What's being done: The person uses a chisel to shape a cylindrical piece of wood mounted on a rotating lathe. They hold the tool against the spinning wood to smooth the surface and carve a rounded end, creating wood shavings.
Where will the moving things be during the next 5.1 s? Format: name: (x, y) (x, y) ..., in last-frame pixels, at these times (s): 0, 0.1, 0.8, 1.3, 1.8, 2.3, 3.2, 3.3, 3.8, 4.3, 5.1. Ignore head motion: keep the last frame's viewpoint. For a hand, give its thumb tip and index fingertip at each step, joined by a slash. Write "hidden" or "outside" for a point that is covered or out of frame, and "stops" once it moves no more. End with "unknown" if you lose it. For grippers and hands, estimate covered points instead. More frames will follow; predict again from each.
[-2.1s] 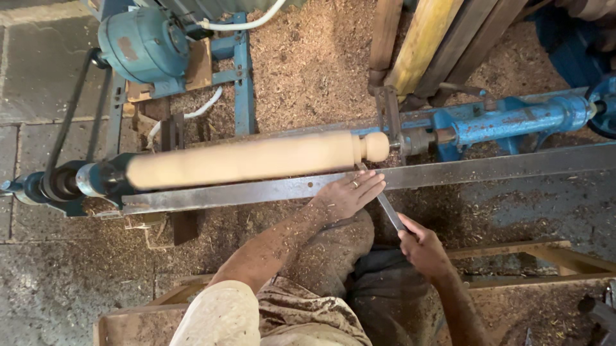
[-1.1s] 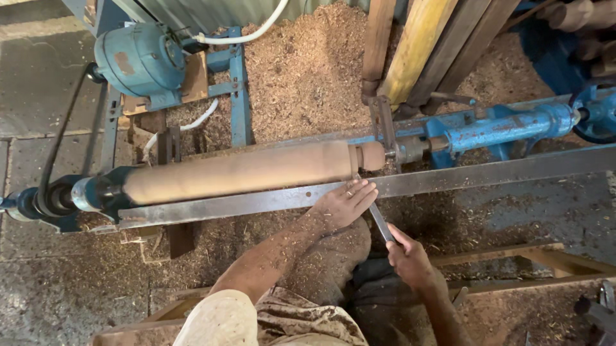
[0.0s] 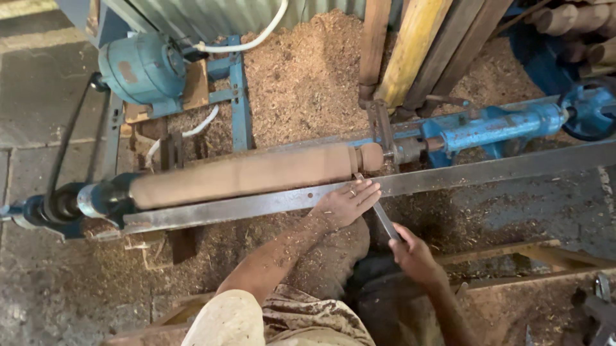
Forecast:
narrow steel chisel: (388, 226) (382, 229) (357, 228) (357, 227) (355, 225) (358, 226) (358, 220) (355, 225) (357, 226) (371, 226) (386, 222)
right hand: (389, 241)/(388, 224) (378, 247)/(379, 231) (351, 241)/(359, 223) (350, 240)/(359, 220) (350, 240)/(357, 221) (354, 234)/(350, 228) (350, 230)/(359, 214) (349, 230)/(358, 214) (353, 232)/(359, 218) (368, 236)/(370, 220) (387, 236)/(386, 218)

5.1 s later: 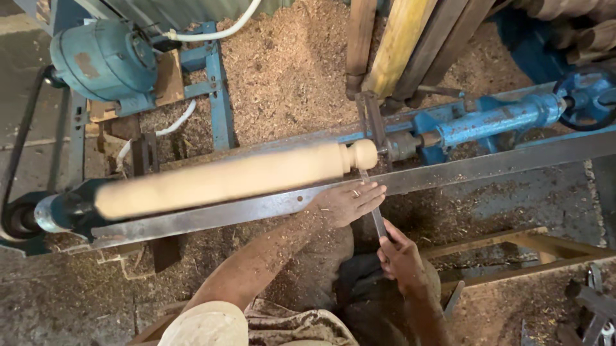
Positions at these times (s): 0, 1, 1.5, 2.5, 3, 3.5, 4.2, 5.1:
narrow steel chisel: (379, 225) (390, 220) (373, 226) (348, 229) (347, 228) (352, 231) (375, 226) (389, 218)
left hand: (361, 211)/(382, 196) (362, 208)/(384, 196) (361, 211)/(372, 197) (356, 211)/(367, 194) (359, 206)/(371, 190) (360, 210)/(371, 197) (362, 212)/(379, 196) (364, 210)/(384, 195)
right hand: (381, 240)/(379, 220) (395, 236)/(390, 215) (372, 242)/(372, 221) (341, 236)/(350, 219) (340, 234)/(350, 218) (347, 237)/(352, 220) (374, 240)/(373, 220) (395, 235)/(389, 215)

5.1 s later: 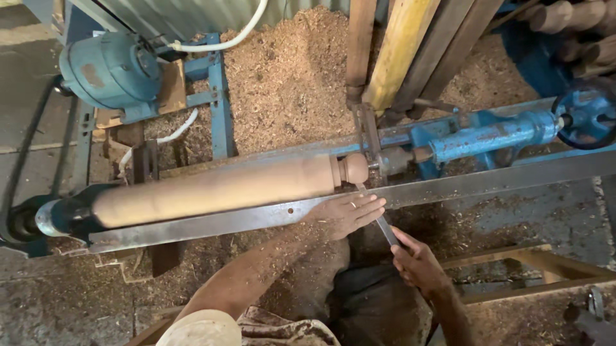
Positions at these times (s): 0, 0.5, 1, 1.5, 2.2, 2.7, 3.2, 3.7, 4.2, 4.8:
narrow steel chisel: (387, 232) (400, 225) (407, 218) (413, 217) (418, 197) (406, 220) (387, 233) (375, 237) (364, 239) (355, 236)
left hand: (360, 223)/(381, 208) (365, 221)/(389, 204) (368, 219)/(393, 201) (373, 215)/(398, 198) (390, 208)/(404, 183) (383, 213)/(397, 196) (374, 218)/(384, 206) (366, 222)/(379, 208) (362, 223)/(376, 210) (358, 226)/(371, 210)
right hand: (393, 249)/(388, 228) (406, 239)/(399, 220) (414, 233)/(404, 214) (416, 234)/(408, 212) (425, 207)/(414, 192) (410, 234)/(406, 213) (388, 246)/(391, 226) (373, 249)/(379, 231) (357, 252)/(368, 236) (349, 247)/(360, 227)

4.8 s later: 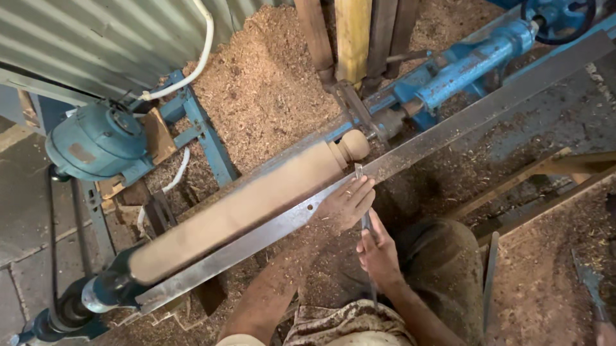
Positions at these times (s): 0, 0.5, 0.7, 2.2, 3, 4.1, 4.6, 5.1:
narrow steel chisel: (366, 221) (361, 222) (361, 222) (361, 224) (366, 222) (382, 213) (388, 209) (393, 204)
left hand: (364, 210)/(371, 191) (363, 206)/(368, 186) (362, 207)/(367, 186) (361, 205)/(369, 183) (364, 209)/(372, 186) (367, 208)/(378, 184) (369, 206)/(380, 181) (368, 206)/(381, 180)
right hand: (363, 233)/(369, 210) (357, 234)/(365, 210) (355, 232)/(362, 209) (354, 229)/(360, 209) (363, 231)/(367, 208) (386, 226)/(382, 204) (393, 223)/(388, 201) (400, 218)/(393, 197)

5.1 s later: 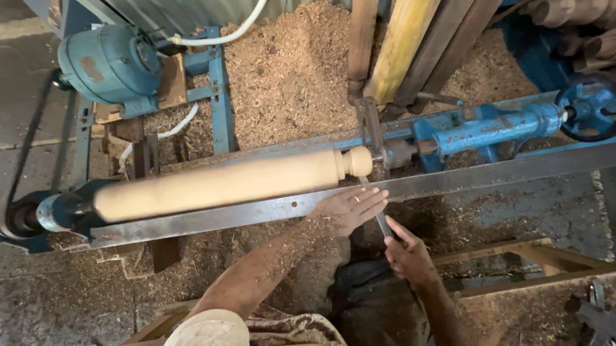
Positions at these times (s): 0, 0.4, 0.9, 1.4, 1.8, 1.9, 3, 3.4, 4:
narrow steel chisel: (384, 226) (373, 228) (361, 235) (353, 238) (348, 237) (348, 237) (377, 228) (385, 222) (396, 216)
left hand: (362, 220)/(383, 199) (361, 219)/(376, 200) (361, 216)/(372, 198) (359, 217)/(370, 198) (359, 217)/(370, 198) (359, 216)/(371, 198) (361, 216)/(378, 199) (364, 213)/(382, 196) (369, 211)/(388, 192)
right hand: (385, 241)/(385, 219) (372, 245)/(375, 222) (356, 245)/(365, 224) (346, 243)/(357, 224) (340, 240)/(353, 223) (339, 240)/(352, 222) (376, 244)/(377, 222) (389, 239)/(387, 217) (403, 232)/(395, 210)

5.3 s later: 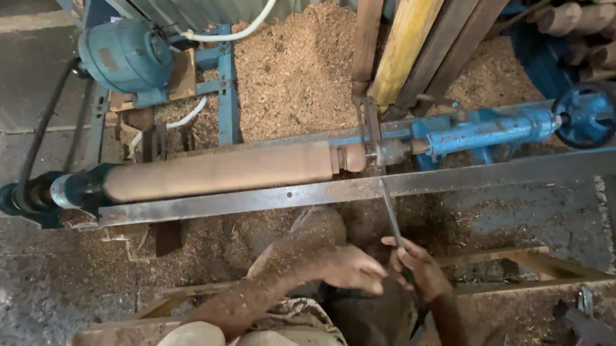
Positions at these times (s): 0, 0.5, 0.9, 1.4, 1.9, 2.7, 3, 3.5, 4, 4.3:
narrow steel chisel: (396, 231) (380, 219) (369, 220) outside (478, 334) stops
wide chisel with bluish shank: outside outside outside outside outside (380, 234) (403, 215) (413, 189) (410, 194) (402, 206)
left hand: (374, 281)/(378, 262) (347, 221)/(369, 205) (355, 210)/(372, 199) (344, 262)/(347, 251) (331, 266)/(336, 252) (346, 237)/(373, 221) (368, 223)/(394, 204) (377, 208)/(396, 189) (376, 207)/(391, 189) (373, 207)/(386, 190)
right hand: (401, 247)/(386, 242) (380, 232)/(380, 213) (365, 232)/(368, 212) outside outside (393, 251)/(374, 247) (415, 242)/(408, 236) (431, 210)/(427, 201) (427, 224)/(427, 204) (411, 237)/(415, 215)

